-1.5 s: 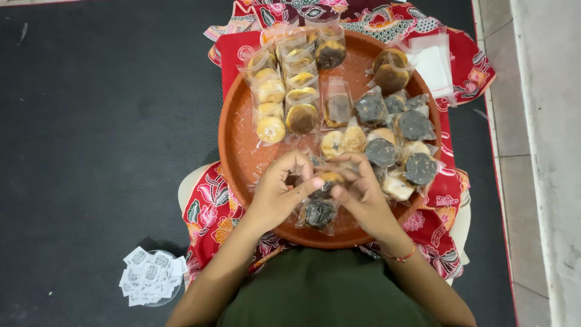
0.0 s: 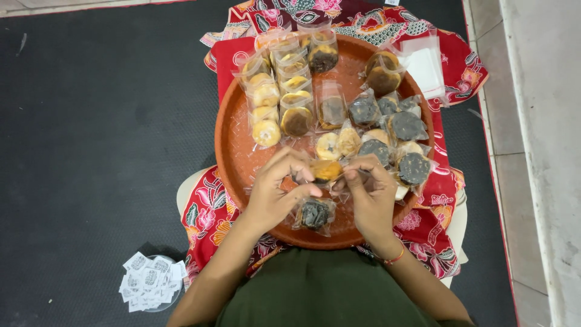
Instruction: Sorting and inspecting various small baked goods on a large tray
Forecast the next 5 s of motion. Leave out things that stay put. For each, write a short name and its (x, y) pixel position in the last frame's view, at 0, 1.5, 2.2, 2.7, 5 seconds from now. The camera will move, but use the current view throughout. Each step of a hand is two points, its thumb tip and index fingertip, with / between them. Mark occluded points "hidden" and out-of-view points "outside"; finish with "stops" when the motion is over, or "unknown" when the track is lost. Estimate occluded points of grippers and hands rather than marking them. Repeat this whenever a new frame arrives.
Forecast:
wrapped golden pastry with dark top: (327, 170) (326, 159) (328, 154) (328, 164) (341, 200)
wrapped golden pastry with dark top: (323, 57) (323, 57) (323, 57) (323, 57) (374, 146)
left hand: (324, 191)/(312, 181) (311, 168)/(309, 173) (310, 166)/(306, 175) (309, 172)/(292, 187) unknown
right hand: (352, 166)/(346, 170) (355, 169)/(349, 172) (352, 162)/(346, 171) (345, 175)/(355, 184) (393, 148)/(401, 142)

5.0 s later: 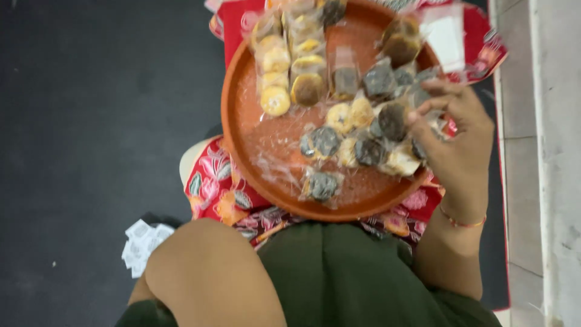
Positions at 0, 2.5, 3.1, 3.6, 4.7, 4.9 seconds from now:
wrapped golden pastry with dark top: (392, 121) (370, 158) (339, 179) (338, 179) (334, 183) (334, 187)
right hand: (408, 127)/(418, 121) (376, 153)/(388, 154) (353, 161)/(350, 159) (354, 163)/(356, 154) (347, 165)/(343, 165) (346, 163)/(345, 165)

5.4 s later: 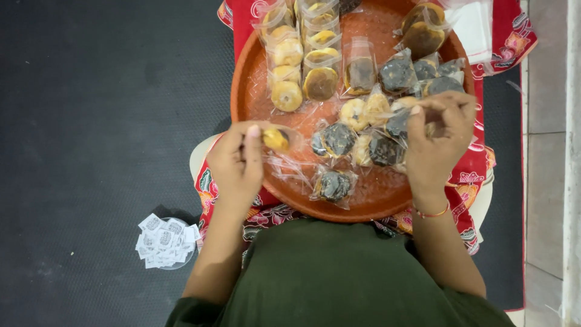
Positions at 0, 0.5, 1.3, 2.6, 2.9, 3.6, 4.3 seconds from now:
wrapped golden pastry with dark top: (276, 139) (256, 133) (303, 164) (359, 140) (352, 138) (348, 147) (349, 139)
left hand: (257, 129)/(270, 127) (226, 126)/(244, 121) (287, 138)/(302, 142) (340, 140)/(339, 133) (335, 139)/(335, 137) (326, 142)/(328, 144) (324, 139)/(327, 141)
right hand: (413, 110)/(413, 105) (299, 162)/(292, 160) (315, 150)/(303, 119) (353, 156)/(377, 121) (371, 140)/(372, 127) (371, 147)/(366, 148) (379, 130)/(376, 138)

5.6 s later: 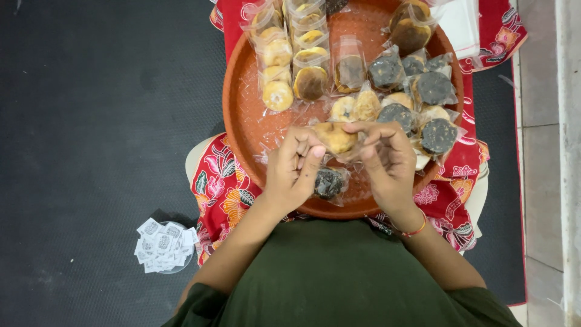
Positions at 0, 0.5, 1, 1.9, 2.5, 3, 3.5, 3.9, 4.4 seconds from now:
wrapped golden pastry with dark top: (334, 138) (332, 137) (337, 133) (344, 132) (331, 143) (343, 169) (362, 124) (358, 120) (358, 120)
wrapped golden pastry with dark top and specks: (335, 5) (335, 5) (335, 5) (335, 5) (335, 5) (335, 5) (335, 5) (335, 5) (334, 42)
left hand: (321, 146)/(322, 147) (321, 150)/(321, 152) (321, 148)/(318, 158) (319, 148)/(317, 163) (330, 164)/(330, 139) (332, 175)/(344, 162) (315, 160)/(315, 156) (309, 156)/(309, 152) (312, 157)/(307, 145)
right hand: (366, 141)/(365, 140) (362, 136)/(359, 146) (365, 138)/(360, 149) (373, 143)/(371, 156) (352, 153)/(364, 163) (356, 152)/(343, 133) (362, 111)/(373, 97) (355, 11)/outside unknown

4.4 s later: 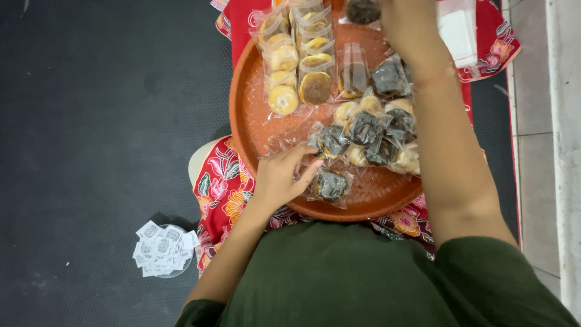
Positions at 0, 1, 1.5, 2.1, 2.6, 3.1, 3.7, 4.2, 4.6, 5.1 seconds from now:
wrapped golden pastry with dark top and specks: (346, 50) (345, 138) (326, 140) (325, 139) (321, 139) (271, 129) (262, 136) (313, 152) (322, 153) (325, 148)
left hand: (318, 163)/(312, 151) (332, 152)/(332, 146) (332, 152)/(333, 149) (327, 149)/(330, 148) (324, 150)/(325, 149) (246, 138)/(246, 139) (246, 145)/(244, 145) (291, 147)/(292, 143) (300, 146)/(300, 148) (305, 147)/(302, 148)

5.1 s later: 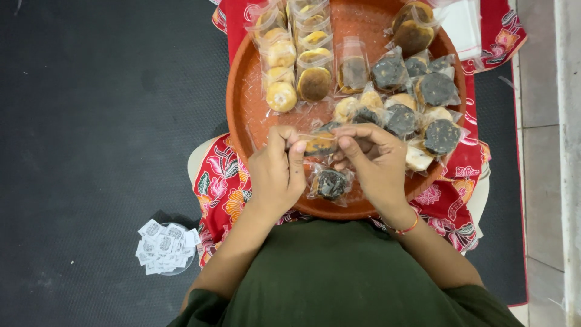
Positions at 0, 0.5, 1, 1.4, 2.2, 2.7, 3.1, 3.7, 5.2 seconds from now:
wrapped golden pastry with dark top and specks: (319, 144) (323, 142) (325, 141) (326, 136) (331, 133) (339, 135) (329, 141) (351, 166) (399, 78)
left hand: (301, 141)/(298, 143) (308, 144)/(307, 145) (311, 156)/(308, 158) (320, 154)/(308, 158) (307, 152)/(309, 168) (311, 152)/(309, 141) (334, 162)/(330, 148) (336, 169)/(344, 150) (306, 154)/(306, 148)
right hand: (343, 136)/(341, 135) (351, 136)/(350, 136) (361, 142)/(354, 147) (358, 138)/(356, 146) (361, 141)/(363, 160) (357, 150)/(371, 166) (351, 157)/(367, 158) (367, 130)/(347, 125) (413, 69)/(419, 57)

